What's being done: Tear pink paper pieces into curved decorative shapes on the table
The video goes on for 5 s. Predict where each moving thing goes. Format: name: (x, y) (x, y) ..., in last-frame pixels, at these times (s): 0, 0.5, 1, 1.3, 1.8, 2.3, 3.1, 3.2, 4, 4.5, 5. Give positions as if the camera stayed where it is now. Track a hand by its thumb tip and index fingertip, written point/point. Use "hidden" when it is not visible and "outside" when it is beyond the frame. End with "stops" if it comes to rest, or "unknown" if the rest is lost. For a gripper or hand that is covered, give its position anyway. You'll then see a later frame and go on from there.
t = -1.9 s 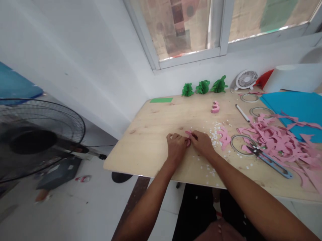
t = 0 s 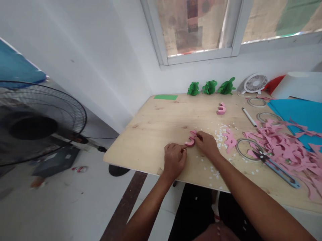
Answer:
right hand: (195, 137)/(195, 138) (194, 139)/(193, 137) (193, 141)/(191, 138) (193, 142)/(191, 139) (191, 142)/(189, 139) stops

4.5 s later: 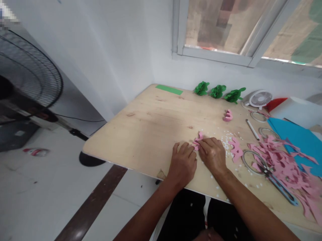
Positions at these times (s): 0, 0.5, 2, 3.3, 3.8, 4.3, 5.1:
left hand: (196, 160)/(197, 159) (197, 160)/(197, 159) (190, 149)/(197, 140) (191, 148)/(192, 148) (195, 148)/(193, 149) (193, 147)/(191, 147) (192, 147)/(191, 148)
right hand: (201, 145)/(197, 142) (200, 145)/(196, 143) (200, 147)/(198, 141) (201, 148)/(198, 149) stops

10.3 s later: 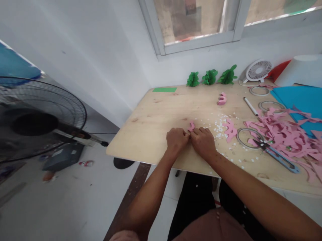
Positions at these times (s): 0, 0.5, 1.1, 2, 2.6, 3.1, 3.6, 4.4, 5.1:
left hand: (186, 134)/(185, 137) (177, 139)/(181, 137) (181, 140)/(185, 137) (180, 142)/(183, 140) (183, 144)/(186, 138) stops

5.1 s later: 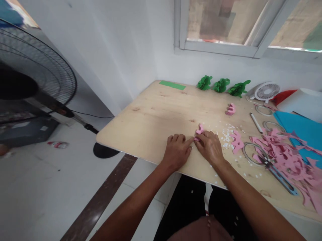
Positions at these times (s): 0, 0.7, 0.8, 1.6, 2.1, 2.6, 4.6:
layered pink curved paper cutout: (199, 132) (196, 136) (194, 137) (194, 142) (192, 141) (193, 142) (233, 134)
left hand: (190, 149)/(195, 140) (189, 147)/(192, 138) (189, 144)/(190, 138) (186, 151)/(189, 148) (186, 150)/(189, 148) (182, 148)/(184, 143) (234, 144)/(231, 149)
right hand: (196, 140)/(195, 137) (213, 134)/(208, 130) (220, 132)/(215, 128) (201, 157)/(197, 150) (196, 158)/(192, 152) (196, 158)/(192, 152) (264, 149)/(256, 145)

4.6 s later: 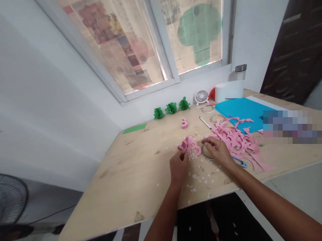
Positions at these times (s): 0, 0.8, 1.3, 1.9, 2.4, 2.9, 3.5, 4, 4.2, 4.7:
layered pink curved paper cutout: (187, 144) (187, 146) (186, 144) (180, 149) (179, 153) stops
single pink scalloped paper cutout: (197, 149) (193, 158) (193, 155) (188, 154) (176, 151) (176, 148) (180, 142) (180, 141) (181, 142) (175, 140)
left hand: (188, 154)/(189, 159) (187, 166)/(186, 159) (182, 150)/(178, 144) (179, 154)/(180, 153) (177, 154)/(176, 157) (165, 157)/(168, 154) (168, 136)/(171, 141) (175, 138)/(177, 141) (177, 140)/(178, 144) (171, 138)/(173, 140)
right hand: (206, 144)/(202, 143) (197, 151)/(194, 152) (195, 147)/(192, 147) (190, 145)/(188, 146) (176, 142)/(175, 142) (176, 140)/(176, 140) (180, 134)/(181, 134) (180, 133)/(180, 133) (179, 133)/(179, 134) (177, 140)/(175, 140)

